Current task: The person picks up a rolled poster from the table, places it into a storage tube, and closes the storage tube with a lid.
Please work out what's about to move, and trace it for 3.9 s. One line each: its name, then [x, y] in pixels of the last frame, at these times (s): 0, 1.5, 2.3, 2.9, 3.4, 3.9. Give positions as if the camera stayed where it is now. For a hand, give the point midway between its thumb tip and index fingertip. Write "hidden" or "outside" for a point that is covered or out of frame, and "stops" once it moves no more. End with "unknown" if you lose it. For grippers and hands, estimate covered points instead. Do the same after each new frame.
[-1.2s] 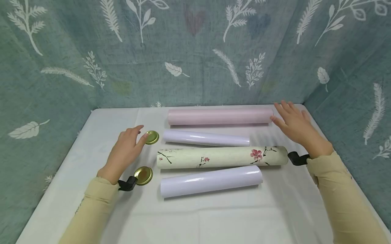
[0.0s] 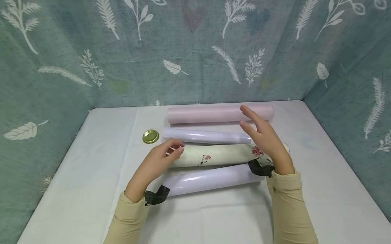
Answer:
glossy lavender rolled poster: [212, 180] [211, 178] [208, 170] [181, 162] [171, 162] [147, 156]
cream floral storage tube: [222, 155] [223, 154] [233, 151] [232, 150] [233, 151] [231, 148]
left hand: [177, 148] [190, 177] [167, 168] [139, 150] [125, 143] [98, 141]
right hand: [233, 114] [210, 152] [218, 149] [216, 149] [207, 151] [206, 147]

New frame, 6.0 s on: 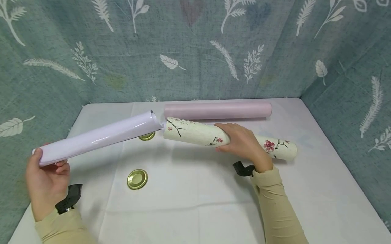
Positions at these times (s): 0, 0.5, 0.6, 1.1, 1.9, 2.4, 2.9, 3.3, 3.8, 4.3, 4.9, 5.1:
glossy lavender rolled poster: [99, 138] [101, 139] [101, 139] [103, 140] [99, 136] [96, 135] [97, 135] [99, 135] [97, 134] [101, 136] [110, 137] [111, 141]
cream floral storage tube: [230, 139] [227, 139] [227, 139] [227, 139] [227, 138] [224, 139] [223, 139] [222, 140] [221, 142] [222, 147] [226, 151] [227, 152]
right hand: [208, 137] [206, 137] [206, 137] [207, 137] [206, 137] [203, 138] [202, 139] [202, 141] [200, 143] [199, 148] [201, 150] [202, 151]

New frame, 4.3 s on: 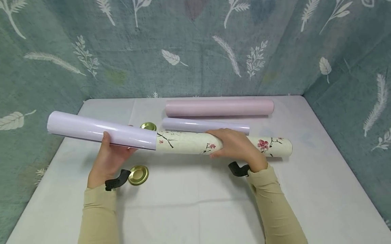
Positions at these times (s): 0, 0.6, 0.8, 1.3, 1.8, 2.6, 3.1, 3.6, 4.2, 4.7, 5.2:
glossy lavender rolled poster: [102, 131] [111, 133] [112, 137] [115, 141] [116, 142] [119, 148] [126, 151] [128, 151] [126, 152] [129, 152] [132, 154]
cream floral storage tube: [224, 144] [227, 148] [228, 149] stops
left hand: [111, 128] [109, 128] [102, 132] [99, 134] [85, 134] [76, 137] [87, 140] [94, 140] [90, 143] [97, 144] [102, 146]

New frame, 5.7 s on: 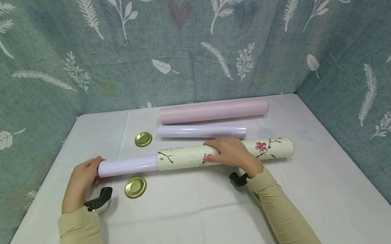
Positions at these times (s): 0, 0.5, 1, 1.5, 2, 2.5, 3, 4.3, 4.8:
glossy lavender rolled poster: [128, 165] [130, 164] [131, 164] [133, 164] [134, 163] stops
left hand: [96, 159] [99, 157] [103, 156] [106, 156] [107, 156] [108, 156] [108, 156] [110, 155] [112, 154]

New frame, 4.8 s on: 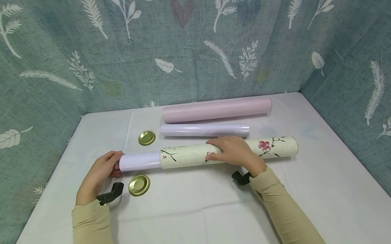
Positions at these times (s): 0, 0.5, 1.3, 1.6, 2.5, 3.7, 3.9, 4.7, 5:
glossy lavender rolled poster: [140, 161] [141, 161] [141, 160] [142, 161] [143, 160] [146, 160] stops
left hand: [116, 153] [117, 152] [120, 152] [121, 153] [120, 152] [128, 153] [130, 153] [133, 154] [135, 154]

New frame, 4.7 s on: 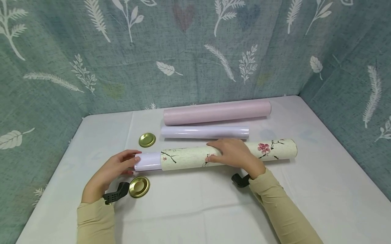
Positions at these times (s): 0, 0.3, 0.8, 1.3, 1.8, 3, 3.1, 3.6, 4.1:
left hand: [133, 155] [135, 156] [139, 157] stops

